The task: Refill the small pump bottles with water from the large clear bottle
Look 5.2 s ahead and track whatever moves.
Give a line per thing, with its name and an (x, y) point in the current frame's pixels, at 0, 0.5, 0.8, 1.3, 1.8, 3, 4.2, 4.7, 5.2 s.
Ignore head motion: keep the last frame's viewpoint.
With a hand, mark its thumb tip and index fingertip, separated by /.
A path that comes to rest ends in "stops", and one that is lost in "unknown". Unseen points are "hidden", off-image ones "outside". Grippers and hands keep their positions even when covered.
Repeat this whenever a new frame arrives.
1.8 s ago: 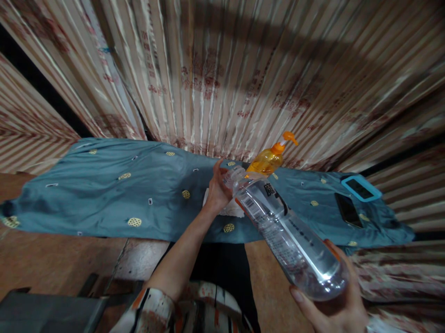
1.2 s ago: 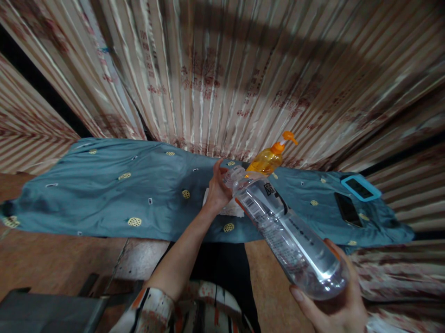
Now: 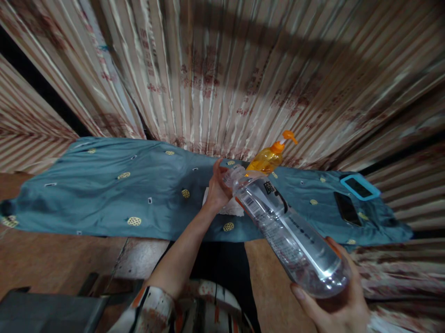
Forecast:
large clear plastic water bottle: (291, 235) (291, 235) (291, 235) (290, 235) (290, 235) (290, 235) (279, 235) (275, 235) (272, 235)
right hand: (290, 269)/(327, 243) (288, 270)/(326, 243) (288, 268)/(325, 242) (289, 269)/(327, 242) (288, 268)/(326, 241) (290, 268)/(326, 242) (286, 271)/(313, 246) unknown

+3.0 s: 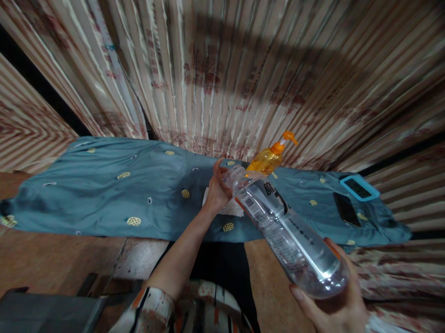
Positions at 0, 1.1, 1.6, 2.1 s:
large clear plastic water bottle: (289, 236) (278, 236) (275, 236) (271, 236)
right hand: (289, 269)/(325, 243) (285, 272)/(312, 247) unknown

